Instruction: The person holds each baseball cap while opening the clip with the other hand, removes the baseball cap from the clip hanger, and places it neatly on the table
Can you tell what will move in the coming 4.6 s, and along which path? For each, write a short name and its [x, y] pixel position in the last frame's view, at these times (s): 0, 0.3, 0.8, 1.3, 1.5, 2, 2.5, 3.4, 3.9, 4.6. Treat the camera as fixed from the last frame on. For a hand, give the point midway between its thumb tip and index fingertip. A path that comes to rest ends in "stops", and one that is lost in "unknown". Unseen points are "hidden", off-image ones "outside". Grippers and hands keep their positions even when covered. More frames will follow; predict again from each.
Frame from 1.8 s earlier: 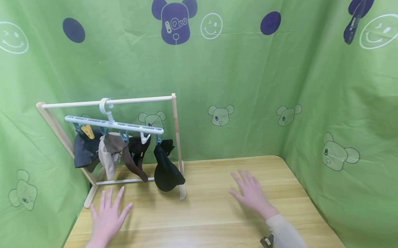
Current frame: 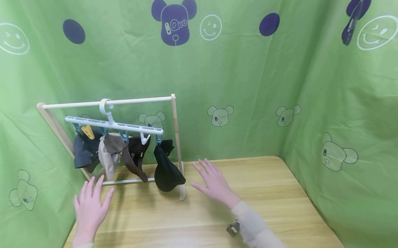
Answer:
left hand: [118, 181] [114, 176] [108, 168] [99, 156] [97, 152] [91, 141] [89, 129] unknown
right hand: [203, 172] [199, 168] [193, 161] unknown

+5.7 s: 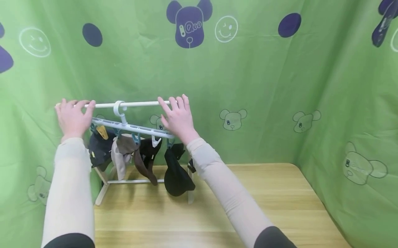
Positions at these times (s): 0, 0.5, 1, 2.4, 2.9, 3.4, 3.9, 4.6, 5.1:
wooden drying rack with white rails: [134, 143] [136, 144] [142, 144] [163, 144] [171, 144] [180, 144] [188, 143] [202, 145] [212, 144]
light blue clip hanger: [126, 127] [128, 127] [134, 127] [156, 127] [164, 127] [173, 126] [182, 126] [196, 126] [206, 126]
dark blue-grey baseball cap: [100, 149] [102, 149] [106, 151] [127, 151] [135, 150] [142, 150] [151, 151] [161, 155] [171, 156]
right hand: [171, 106] [174, 106] [181, 106] [205, 105] [214, 105] [224, 104] [234, 103] [250, 103] [261, 103]

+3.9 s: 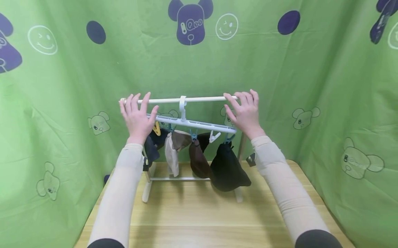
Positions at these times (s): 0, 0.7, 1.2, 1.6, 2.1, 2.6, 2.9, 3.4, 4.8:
wooden drying rack with white rails: [190, 139] [203, 140] [213, 139] [219, 140] stops
light blue clip hanger: [183, 122] [197, 122] [207, 122] [214, 123] stops
dark blue-grey baseball cap: [153, 146] [163, 151] [173, 152] [178, 155] [180, 154] [179, 154] [180, 153] stops
left hand: [164, 99] [178, 100] [188, 100] [195, 101] [196, 101] [195, 102] [195, 102] [193, 108] [190, 136]
right hand: [234, 100] [250, 99] [261, 99] [268, 99] [269, 99] [269, 99] [269, 100] [269, 101] [260, 124]

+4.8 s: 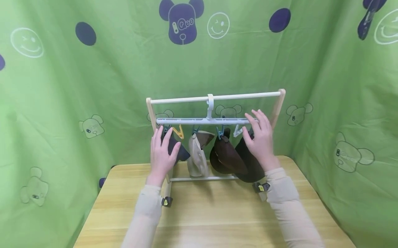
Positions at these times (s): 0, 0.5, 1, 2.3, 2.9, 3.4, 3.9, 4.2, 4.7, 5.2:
dark blue-grey baseball cap: [178, 149] [178, 149] [178, 149] [178, 149] [178, 149] [170, 147] [170, 149] [169, 149] [171, 149] [179, 160]
left hand: [185, 135] [184, 144] [182, 149] [177, 153] [175, 153] [176, 153] [176, 154] [176, 154] [177, 154] [181, 152]
right hand: [254, 121] [246, 128] [229, 135] [190, 142] [182, 140] [180, 137] [179, 136] [181, 136] [186, 136] [187, 140]

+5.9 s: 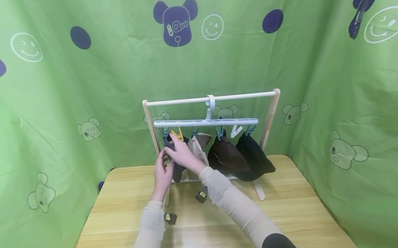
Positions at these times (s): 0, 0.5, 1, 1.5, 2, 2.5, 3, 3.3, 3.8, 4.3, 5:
dark blue-grey baseball cap: [175, 162] [174, 162] [175, 164] [174, 163] [172, 165] [168, 168] [165, 168] [165, 169] [165, 170] stops
left hand: [180, 153] [179, 153] [179, 152] [180, 155] [176, 158] [170, 162] [165, 165] [164, 167] [164, 169] stops
right hand: [178, 139] [177, 140] [178, 143] [177, 143] [177, 143] [175, 140] [172, 143] stops

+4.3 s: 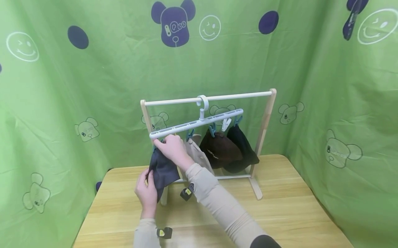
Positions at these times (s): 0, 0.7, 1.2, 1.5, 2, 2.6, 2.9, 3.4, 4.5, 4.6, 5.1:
dark blue-grey baseball cap: [162, 171] [162, 172] [162, 173] [162, 173] [163, 174] [163, 175] [163, 175] [163, 177] [158, 181] [158, 181] [154, 186]
left hand: [162, 169] [161, 170] [161, 171] [162, 171] [162, 172] [162, 173] [162, 174] [162, 175] [158, 178] [157, 178] [152, 181]

